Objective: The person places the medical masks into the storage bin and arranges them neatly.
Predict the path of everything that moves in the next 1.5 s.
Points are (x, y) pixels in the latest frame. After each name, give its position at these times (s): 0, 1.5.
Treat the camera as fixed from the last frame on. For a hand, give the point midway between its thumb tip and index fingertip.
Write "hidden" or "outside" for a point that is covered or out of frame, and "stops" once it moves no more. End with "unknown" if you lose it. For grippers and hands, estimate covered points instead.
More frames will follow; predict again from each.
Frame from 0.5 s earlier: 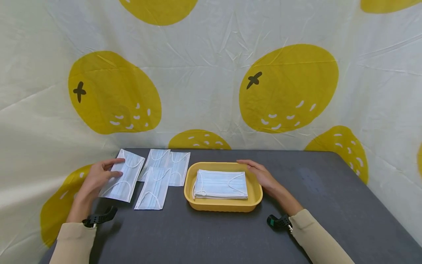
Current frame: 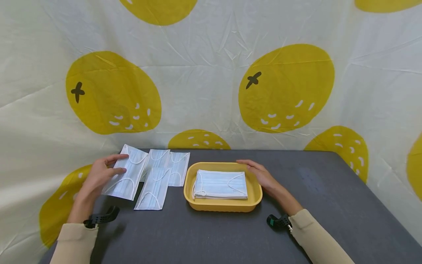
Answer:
light blue medical mask: (126, 172) (152, 165)
left hand: (129, 163) (154, 156)

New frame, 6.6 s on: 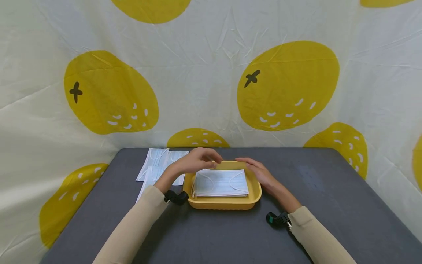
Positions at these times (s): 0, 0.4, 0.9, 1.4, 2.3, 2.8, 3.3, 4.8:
light blue medical mask: (154, 162) (154, 162) (154, 162) (154, 162) (150, 162) (147, 159) (140, 155) (145, 145)
left hand: (223, 164) (201, 154) (165, 153) (146, 159) (144, 168) (146, 166) (136, 158) (142, 146)

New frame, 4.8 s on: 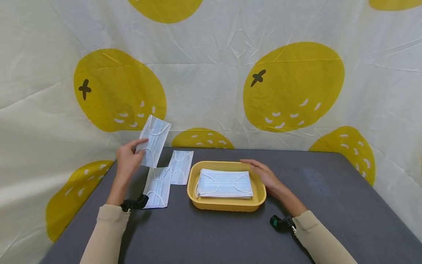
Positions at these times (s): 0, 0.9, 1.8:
light blue medical mask: (152, 142) (173, 143) (204, 151)
left hand: (147, 145) (168, 146) (198, 152)

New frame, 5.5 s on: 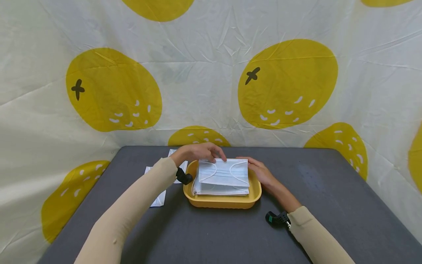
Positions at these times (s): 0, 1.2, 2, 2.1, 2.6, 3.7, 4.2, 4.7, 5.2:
light blue medical mask: (224, 172) (223, 178) stops
light blue medical mask: (160, 199) (160, 199) (160, 199) (160, 199) (160, 199) (160, 199) (160, 199) (160, 199) (150, 187)
left hand: (224, 163) (224, 166) (222, 170) (222, 170) (223, 164) (171, 155) (152, 163) (150, 171) (150, 172)

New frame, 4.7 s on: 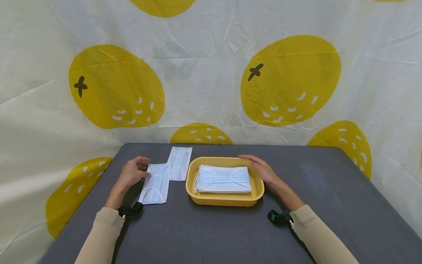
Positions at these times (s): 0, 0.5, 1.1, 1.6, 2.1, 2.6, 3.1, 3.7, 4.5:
light blue medical mask: (155, 183) (155, 184) (153, 181) (154, 178) (153, 175) (153, 174) (152, 170) (153, 167) (158, 161)
left hand: (153, 168) (153, 169) (151, 167) (154, 168) (155, 167) (154, 167) (152, 162) (152, 159) (157, 152)

